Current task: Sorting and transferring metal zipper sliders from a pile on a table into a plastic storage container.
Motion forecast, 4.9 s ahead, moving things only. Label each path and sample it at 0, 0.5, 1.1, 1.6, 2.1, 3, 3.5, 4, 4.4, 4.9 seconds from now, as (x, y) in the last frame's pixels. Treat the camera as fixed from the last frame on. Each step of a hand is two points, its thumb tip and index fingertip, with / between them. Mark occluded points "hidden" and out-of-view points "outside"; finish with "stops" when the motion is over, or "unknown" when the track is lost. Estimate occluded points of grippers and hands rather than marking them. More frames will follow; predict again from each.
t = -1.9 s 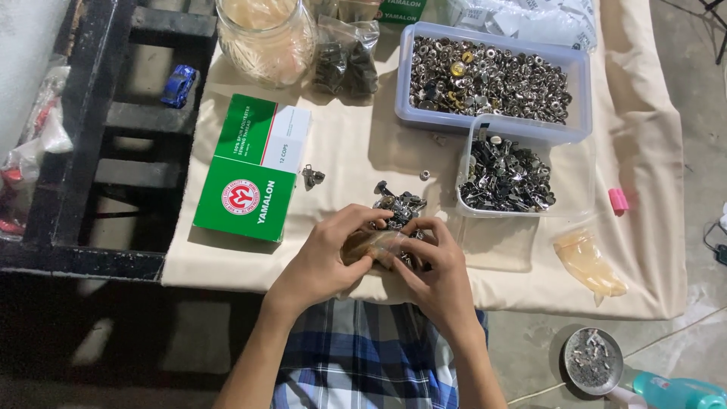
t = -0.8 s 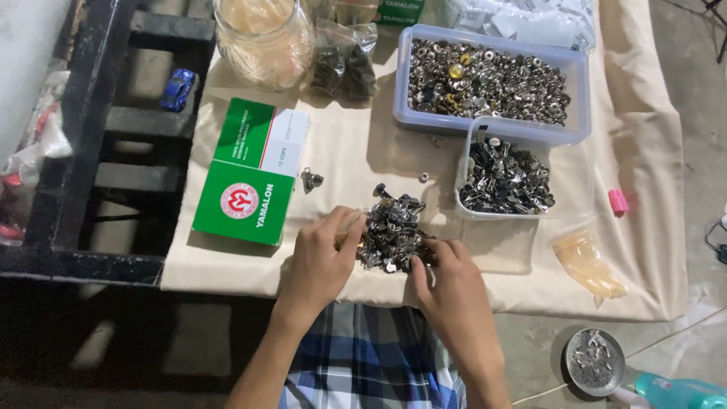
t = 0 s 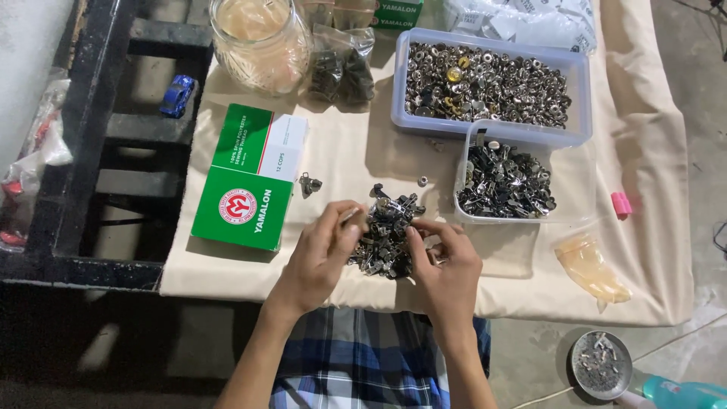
small amber plastic bag: (350, 223) (368, 244) (359, 225) (354, 225) (339, 221) (338, 225) (342, 212) (352, 230) (349, 230) (362, 241)
left hand: (356, 225)/(367, 216) (387, 259)/(383, 230) (366, 219)/(366, 223) (359, 216)/(373, 219) (341, 214)/(356, 208) (334, 215)/(357, 217) (347, 215)/(349, 187) (364, 240)/(361, 210) (374, 230)/(361, 205) (378, 251)/(381, 219)
right hand: (411, 231)/(416, 223) (401, 247)/(399, 240) (403, 253)/(409, 232) (401, 246)/(404, 234) (410, 251)/(405, 237) (399, 244)/(399, 234) (377, 235)/(380, 226) (382, 232)/(383, 216) (381, 224)/(383, 217) (392, 238)/(394, 227)

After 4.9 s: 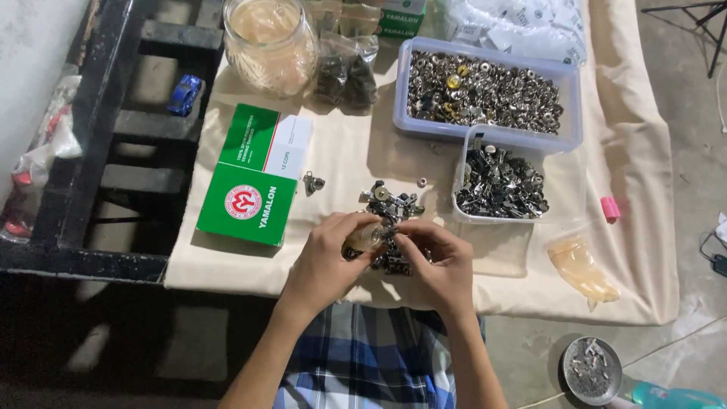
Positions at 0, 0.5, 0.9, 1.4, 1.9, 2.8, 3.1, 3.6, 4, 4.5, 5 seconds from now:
small amber plastic bag: (363, 239) (333, 224) (321, 216) (343, 227) (356, 239) (361, 241) (361, 245) (361, 242) (362, 240) (362, 237) (358, 231)
pile of metal zipper sliders: (392, 229) (392, 229) (369, 236) (394, 237) (394, 237) (394, 237) (394, 237) (382, 240) (403, 253) (397, 250) (396, 247)
left hand: (379, 248)/(382, 218) (337, 209)/(351, 197) (345, 209)/(330, 191) (356, 223)/(364, 216) (382, 256)/(377, 224) (377, 245)/(380, 231) (382, 251)/(380, 230) (369, 213)/(384, 204) (387, 240)/(386, 226) (380, 237)/(381, 226) (361, 223)/(356, 236)
right hand: (392, 236)/(395, 225) (408, 229)/(403, 215) (354, 263)/(358, 215) (393, 242)/(383, 231) (400, 239)/(406, 219) (398, 242)/(398, 237) (395, 244)/(398, 239) (395, 223)/(385, 203) (394, 268)/(394, 233) (415, 235)/(401, 226) (424, 243)/(429, 235)

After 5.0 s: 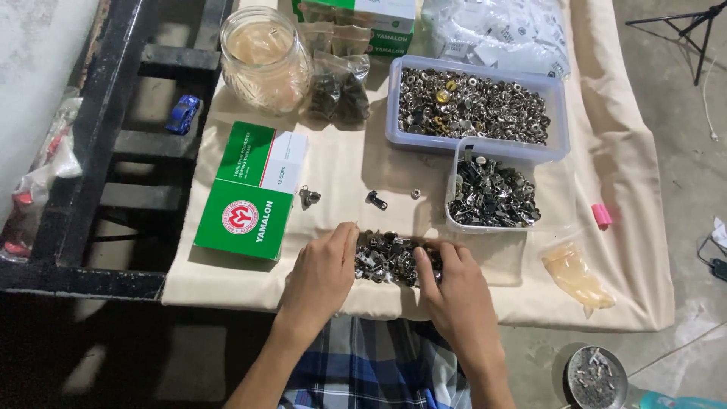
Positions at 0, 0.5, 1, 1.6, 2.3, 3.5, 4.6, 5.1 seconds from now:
small amber plastic bag: (353, 243) (349, 238) (344, 237) (344, 240) (350, 245) (364, 261) (347, 245) (352, 249)
left hand: (355, 235)/(351, 248) (364, 226)/(379, 229) (366, 234)/(378, 234) (364, 233)/(380, 233) (381, 234)/(386, 247) (371, 267)/(367, 258) (371, 232)/(371, 226) (372, 234)/(374, 241)
right hand: (418, 253)/(423, 246) (377, 273)/(408, 241) (395, 262)/(400, 236) (401, 261)/(400, 253) (378, 255)/(372, 235) (381, 271)/(383, 256) (418, 262)/(388, 244) (420, 253)/(404, 241)

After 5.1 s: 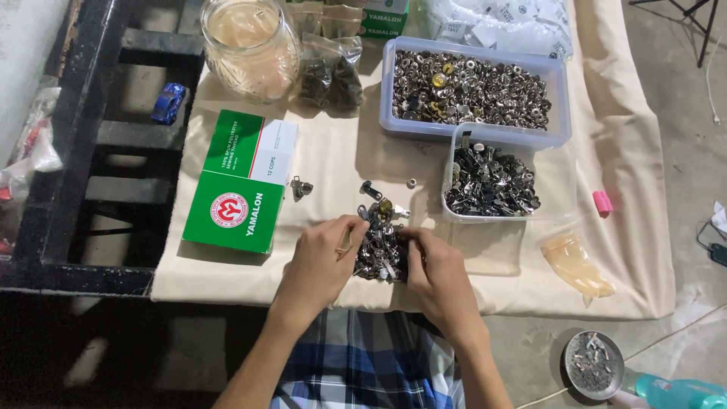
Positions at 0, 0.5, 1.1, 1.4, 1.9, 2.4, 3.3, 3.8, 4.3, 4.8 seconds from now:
small amber plastic bag: (344, 241) (354, 241) (333, 238) (342, 247) (359, 253) (358, 263) (347, 244) (345, 245) (346, 246) (305, 234)
left hand: (365, 225)/(368, 232) (382, 243)/(383, 220) (352, 226)/(363, 215) (365, 229)/(366, 230) (379, 243)/(383, 235) (353, 265)/(371, 250) (369, 229)/(369, 226) (370, 232)/(369, 234) (371, 236)/(369, 236) (313, 204)/(326, 238)
right hand: (415, 243)/(399, 231) (396, 239)/(389, 228) (419, 249)/(404, 234) (400, 243)/(401, 225) (390, 245)/(392, 238) (373, 261)/(369, 247) (368, 261)/(377, 214) (388, 240)/(381, 221) (398, 237)/(387, 225) (374, 255)/(380, 221)

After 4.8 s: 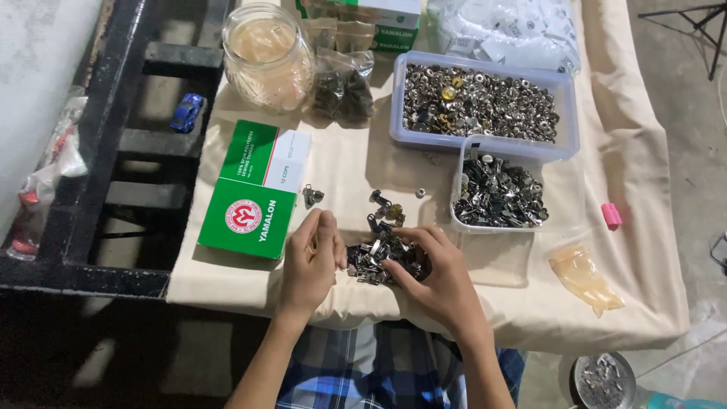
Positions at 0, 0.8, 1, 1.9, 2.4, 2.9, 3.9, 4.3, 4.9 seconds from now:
small amber plastic bag: (318, 242) (336, 238) (338, 239) (337, 236) (341, 238) (345, 241) (347, 236) (342, 240) (334, 235)
left hand: (326, 213)/(338, 246) (349, 223)/(354, 219) (350, 223)/(355, 221) (349, 219)/(354, 217) (360, 231)/(353, 253) (373, 227)/(383, 226) (364, 230)/(376, 232) (363, 231)/(368, 233) (354, 221)/(352, 227)
right hand: (384, 264)/(391, 231) (390, 255)/(395, 234) (389, 255)/(394, 234) (404, 251)/(397, 233) (401, 258)/(409, 242) (390, 269)/(391, 236) (382, 291)/(382, 280) (404, 259)/(401, 252) (372, 274)/(371, 257)

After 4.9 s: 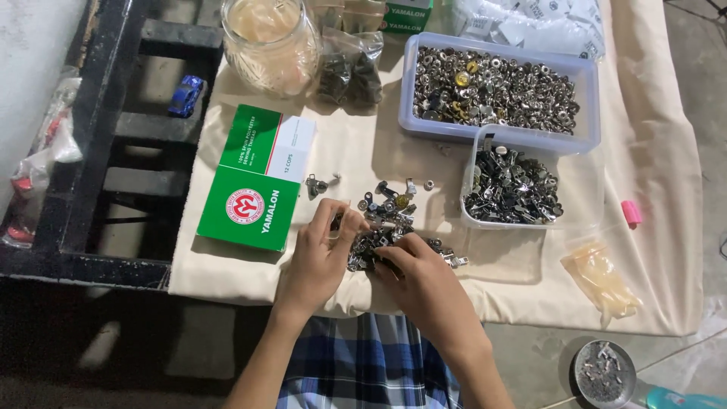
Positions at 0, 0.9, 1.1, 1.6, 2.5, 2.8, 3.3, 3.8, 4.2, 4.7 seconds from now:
small amber plastic bag: (337, 231) (366, 248) (362, 249) (329, 225) hidden hidden hidden hidden hidden (349, 236)
pile of metal zipper sliders: (386, 237) (386, 237) (386, 237) (386, 237) (386, 262) (388, 257) (390, 252) (392, 246) stops
single silver zipper slider: (335, 180) (335, 128) stops
left hand: (359, 217)/(356, 221) (388, 254)/(373, 245) (379, 263)/(374, 244) (339, 209)/(351, 215) (368, 221)/(368, 237) (335, 217)/(339, 226) (359, 214)/(355, 242) (363, 216)/(361, 242) (361, 215)/(353, 243) (357, 223)/(368, 229)
right hand: (377, 270)/(376, 252) (398, 250)/(400, 240) (381, 254)/(379, 241) (399, 248)/(415, 212) (382, 280)/(377, 246) (413, 267)/(410, 246) (402, 259)/(412, 234) (397, 273)/(396, 263) (391, 268)/(391, 258) (394, 277)/(400, 267)

